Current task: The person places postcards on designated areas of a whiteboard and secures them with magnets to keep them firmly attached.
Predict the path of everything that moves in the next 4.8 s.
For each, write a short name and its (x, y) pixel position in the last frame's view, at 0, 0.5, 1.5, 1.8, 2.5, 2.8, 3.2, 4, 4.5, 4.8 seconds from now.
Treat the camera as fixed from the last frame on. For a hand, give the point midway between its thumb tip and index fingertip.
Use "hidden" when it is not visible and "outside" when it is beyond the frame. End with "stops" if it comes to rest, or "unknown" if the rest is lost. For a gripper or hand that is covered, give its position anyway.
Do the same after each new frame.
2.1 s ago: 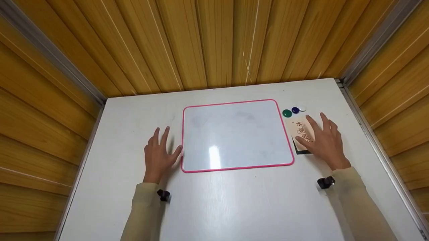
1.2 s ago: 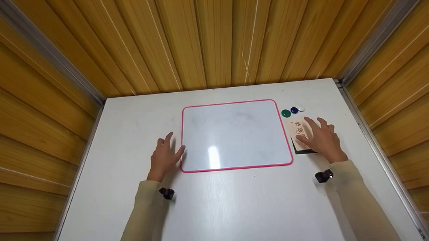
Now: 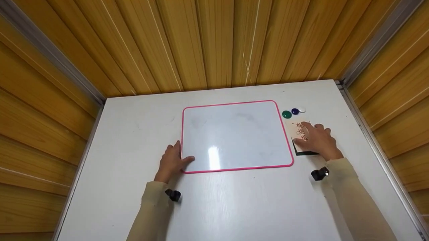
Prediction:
beige postcard with red characters: (302, 134) (302, 134) (302, 134) (303, 133) (304, 131) (304, 131) (304, 129) (299, 125) (294, 123) (290, 123)
right hand: (302, 134) (303, 136) (304, 137) (305, 136) (313, 130) (314, 129) (315, 126) (310, 122) (306, 120) (301, 120)

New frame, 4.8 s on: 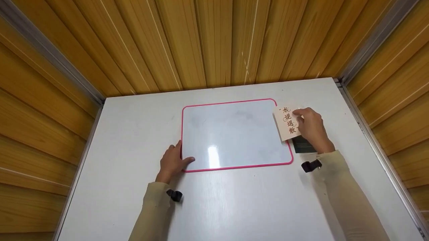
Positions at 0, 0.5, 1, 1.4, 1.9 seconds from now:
beige postcard with red characters: (289, 120) (283, 121) (276, 122) (272, 124) (268, 125)
right hand: (301, 118) (294, 119) (287, 120) (282, 121) (278, 123)

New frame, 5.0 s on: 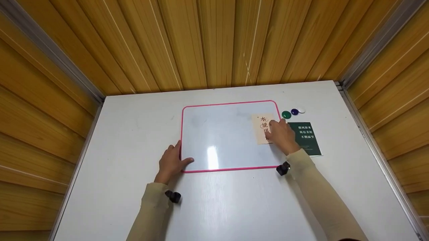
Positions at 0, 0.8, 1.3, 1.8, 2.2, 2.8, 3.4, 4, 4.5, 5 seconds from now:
right hand: (272, 132) (271, 131) (271, 130) (274, 125) (274, 123) (275, 120) (282, 117) (288, 116) stops

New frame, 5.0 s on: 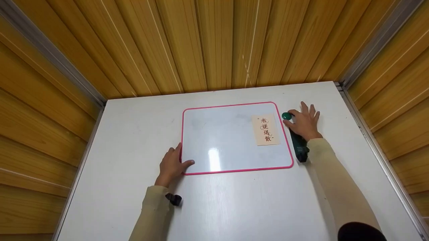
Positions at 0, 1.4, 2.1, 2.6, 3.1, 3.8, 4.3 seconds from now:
green round magnet: (287, 116) (286, 116) (287, 113) (286, 111) (281, 109) (270, 109) (267, 110)
right hand: (291, 118) (291, 118) (292, 115) (291, 113) (286, 112) (274, 112) (270, 113)

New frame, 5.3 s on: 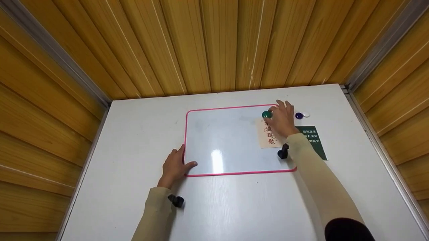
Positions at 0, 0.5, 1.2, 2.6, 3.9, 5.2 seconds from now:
right hand: (270, 117) (270, 117) (270, 118) (276, 116) (293, 130) (310, 140)

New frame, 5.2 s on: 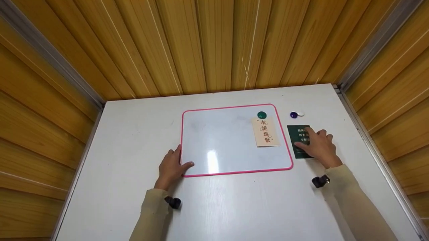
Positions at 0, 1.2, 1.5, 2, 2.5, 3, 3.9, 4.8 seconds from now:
dark green postcard: (303, 141) (303, 141) (304, 142) (304, 141) (304, 139) (304, 139) (304, 139) (306, 133)
right hand: (305, 138) (304, 143) (304, 142) (307, 141) (307, 140) (313, 137) (315, 134) (314, 126)

